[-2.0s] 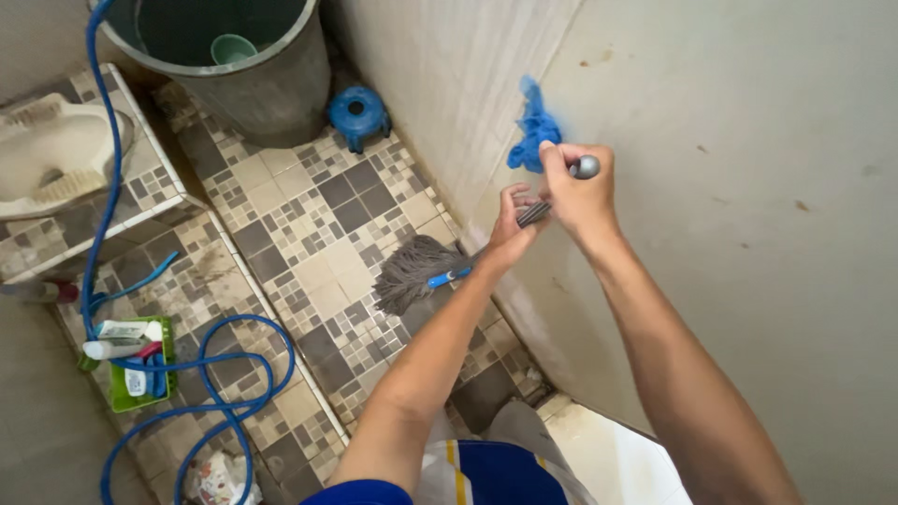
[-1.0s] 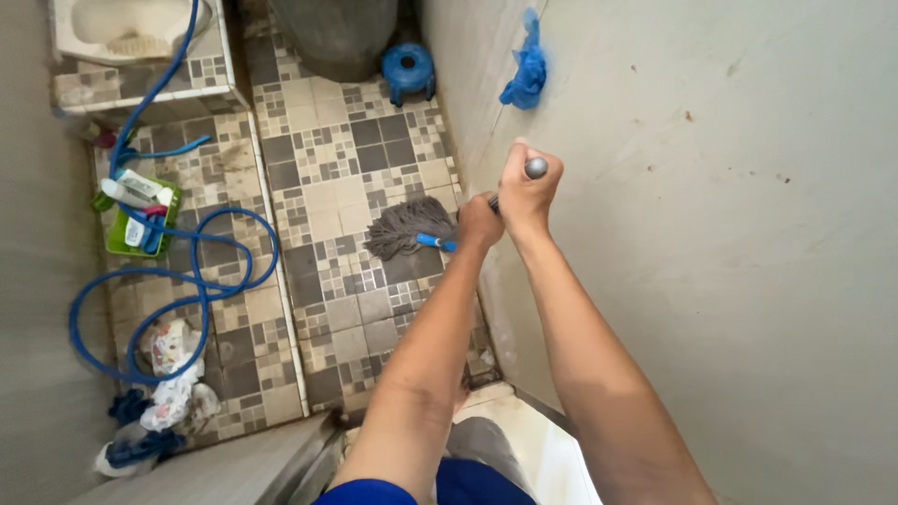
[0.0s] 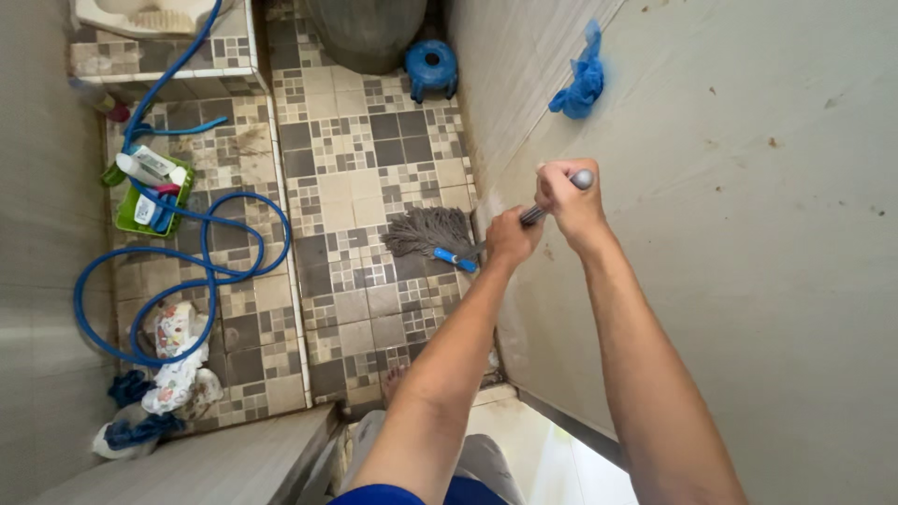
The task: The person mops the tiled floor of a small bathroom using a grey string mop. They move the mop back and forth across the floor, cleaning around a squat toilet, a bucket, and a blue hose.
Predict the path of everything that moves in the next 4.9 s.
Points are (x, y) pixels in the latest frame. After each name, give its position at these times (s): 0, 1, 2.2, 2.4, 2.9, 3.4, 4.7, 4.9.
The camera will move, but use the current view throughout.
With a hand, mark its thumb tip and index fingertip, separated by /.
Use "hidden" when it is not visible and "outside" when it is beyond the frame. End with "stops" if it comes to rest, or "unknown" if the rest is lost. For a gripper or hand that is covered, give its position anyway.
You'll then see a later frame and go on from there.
grey string mop: (432, 236) (395, 246) (319, 312) (324, 315) (318, 319) (300, 346) (297, 319) (311, 318)
left hand: (543, 219)/(533, 218) (482, 217)/(473, 219) (311, 251)/(308, 236) (318, 244)/(317, 243) (306, 270)/(292, 251) (310, 279)/(290, 260) (393, 289)/(386, 286) (424, 276)/(422, 279)
right hand: (542, 168)/(560, 197) (485, 148)/(493, 181) (235, 233)/(272, 250) (229, 205)/(254, 230) (193, 299)/(238, 294) (183, 273)/(226, 301) (328, 264)/(343, 290) (371, 256)/(390, 286)

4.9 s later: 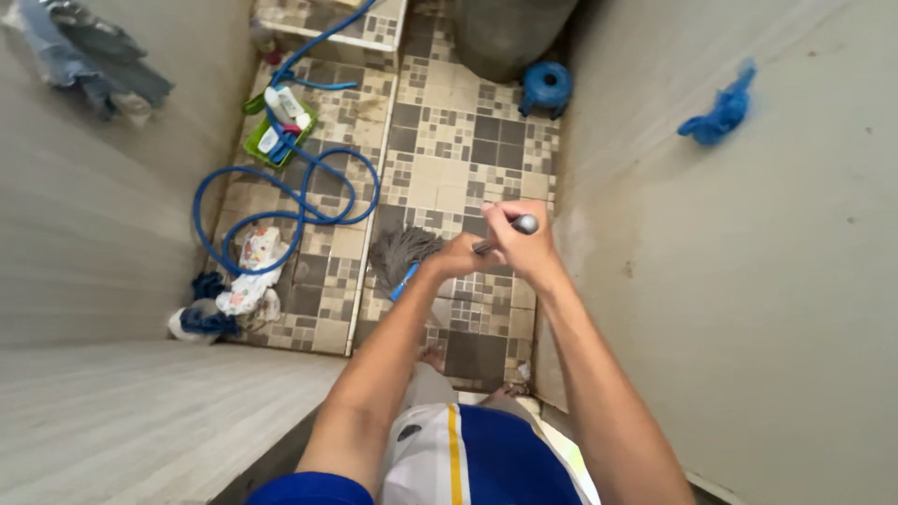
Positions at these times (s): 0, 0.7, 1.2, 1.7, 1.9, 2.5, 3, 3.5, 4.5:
grey string mop: (401, 257) (495, 266) (524, 267) (533, 260) (516, 262) (534, 265) (541, 264) (571, 293) (540, 279)
left hand: (501, 260)/(497, 263) (611, 256)/(607, 225) (651, 279)/(635, 234) (614, 263)/(596, 258) (608, 268)/(591, 257) (608, 271)/(595, 261) (609, 273)/(594, 261) (599, 269)/(604, 257) (621, 277)/(602, 278)
right hand: (486, 208)/(493, 239) (628, 202)/(630, 234) (698, 213)/(687, 246) (656, 214)/(662, 236) (676, 221)/(667, 218) (678, 203)/(657, 238) (667, 231)/(664, 238) (626, 226)/(639, 255) (657, 232)/(653, 252)

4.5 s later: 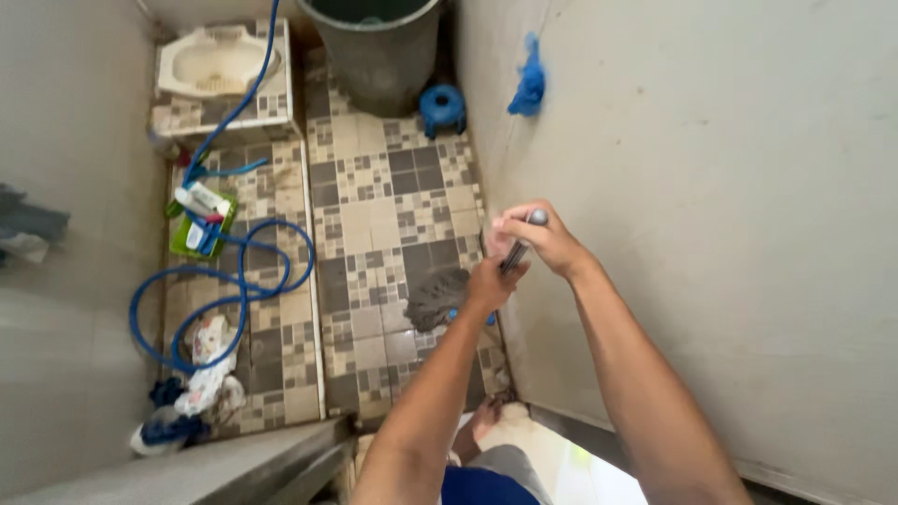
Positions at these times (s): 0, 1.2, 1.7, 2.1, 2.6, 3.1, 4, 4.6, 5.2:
grey string mop: (439, 297) (401, 319) (386, 345) (288, 371) (317, 371) (240, 332) (294, 342) (313, 381) (362, 360)
left hand: (527, 268)/(517, 274) (495, 291)/(482, 294) (430, 293)/(420, 289) (368, 310)/(359, 309) (329, 261)/(336, 277) (321, 268)/(316, 278) (356, 331)/(355, 336) (392, 343)/(388, 345) (467, 309)/(468, 307)
right hand: (498, 224)/(502, 243) (480, 225)/(484, 248) (380, 228)/(386, 245) (327, 273)/(333, 290) (260, 236)/(292, 251) (231, 300)/(267, 284) (289, 333)/(310, 355) (338, 303)/(347, 326) (404, 300)/(433, 317)

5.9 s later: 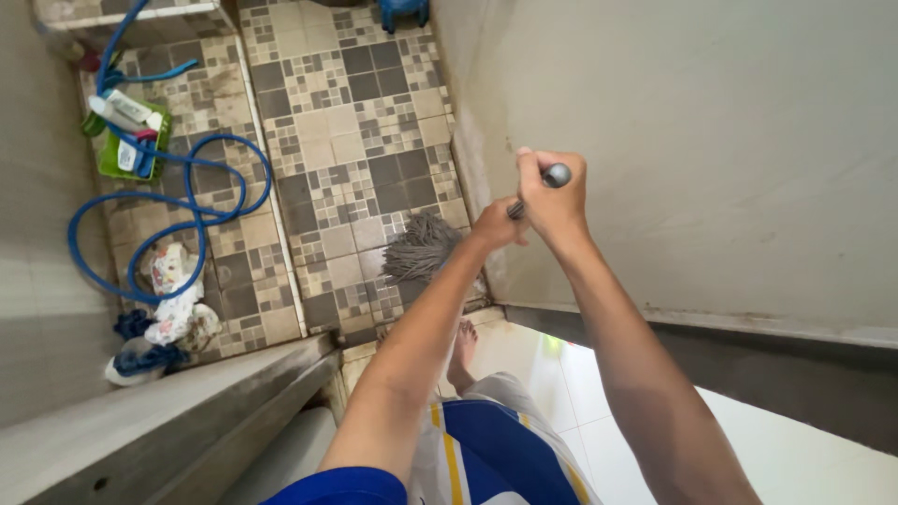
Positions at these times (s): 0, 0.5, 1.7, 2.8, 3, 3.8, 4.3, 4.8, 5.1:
grey string mop: (422, 248) (431, 247) (427, 260) (383, 292) (344, 305) (255, 275) (205, 103) outside outside
left hand: (532, 217)/(534, 214) (543, 218)/(534, 216) (522, 238)/(516, 231) (471, 242)/(473, 234) (432, 253)/(434, 245) (343, 174)/(335, 165) outside outside outside
right hand: (524, 150)/(530, 189) (535, 162)/(551, 191) (493, 221)/(525, 239) (504, 164)/(512, 207) (459, 178)/(465, 203) (313, 108)/(333, 130) outside outside outside

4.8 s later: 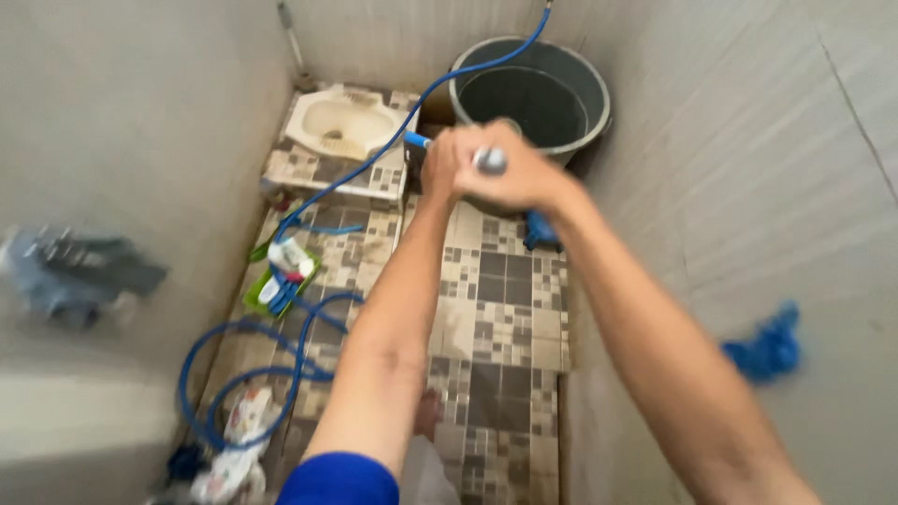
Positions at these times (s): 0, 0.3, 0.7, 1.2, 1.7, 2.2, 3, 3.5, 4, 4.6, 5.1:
grey string mop: (418, 146) (438, 159) (428, 153) (425, 164) (424, 176) (420, 198) (420, 242) (419, 262) (407, 289) (401, 312) (396, 327)
left hand: (478, 141)/(462, 135) (473, 211)/(468, 202) (474, 205)/(469, 200) (477, 203)/(475, 200) (478, 218)/(472, 215) (477, 228)/(472, 218) (475, 253)/(467, 246) (475, 268)/(468, 259) (470, 277)/(461, 263) (471, 305)/(463, 289) (469, 323)/(462, 306)
right hand: (459, 181)/(475, 177) (452, 197)/(454, 189) (464, 175)/(466, 191) (457, 171)/(461, 192) (449, 185)/(456, 206) (444, 198)/(453, 217) (427, 237)/(451, 255) (433, 253)/(453, 275) (427, 270)/(442, 294) (420, 308)/(439, 330) (421, 329)/(441, 353)

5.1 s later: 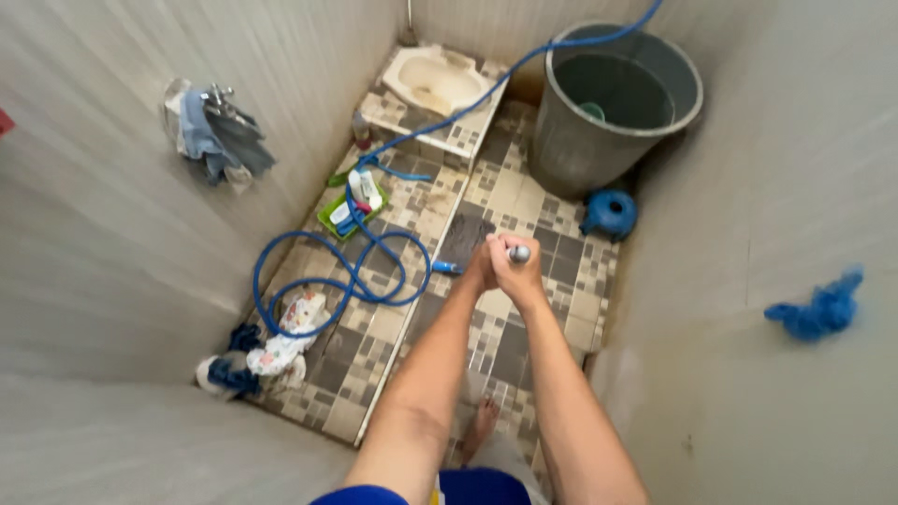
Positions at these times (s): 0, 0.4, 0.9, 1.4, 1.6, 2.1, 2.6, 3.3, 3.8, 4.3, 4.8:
grey string mop: (459, 245) (452, 265) (432, 319) (418, 352) (408, 364) (388, 394) (377, 422) (368, 442) (390, 482) (374, 469) (425, 433)
left hand: (518, 266)/(514, 250) (510, 279)/(508, 268) (495, 318)/(490, 296) (487, 341)/(480, 326) (482, 352)/(477, 337) (470, 381)/(466, 361) (466, 397)/(460, 379) (457, 410)/(455, 394) (444, 407)/(444, 406) (490, 393)/(487, 387) (577, 282)/(565, 283)
right hand: (490, 237)/(503, 261) (480, 259)/(492, 284) (458, 307)/(471, 330) (446, 345)/(465, 373) (440, 354)/(455, 384) (414, 390)/(431, 423) (412, 401)/(425, 438) (427, 400)/(426, 434) (417, 392)/(415, 418) (480, 363)/(484, 374) (580, 247)/(586, 273)

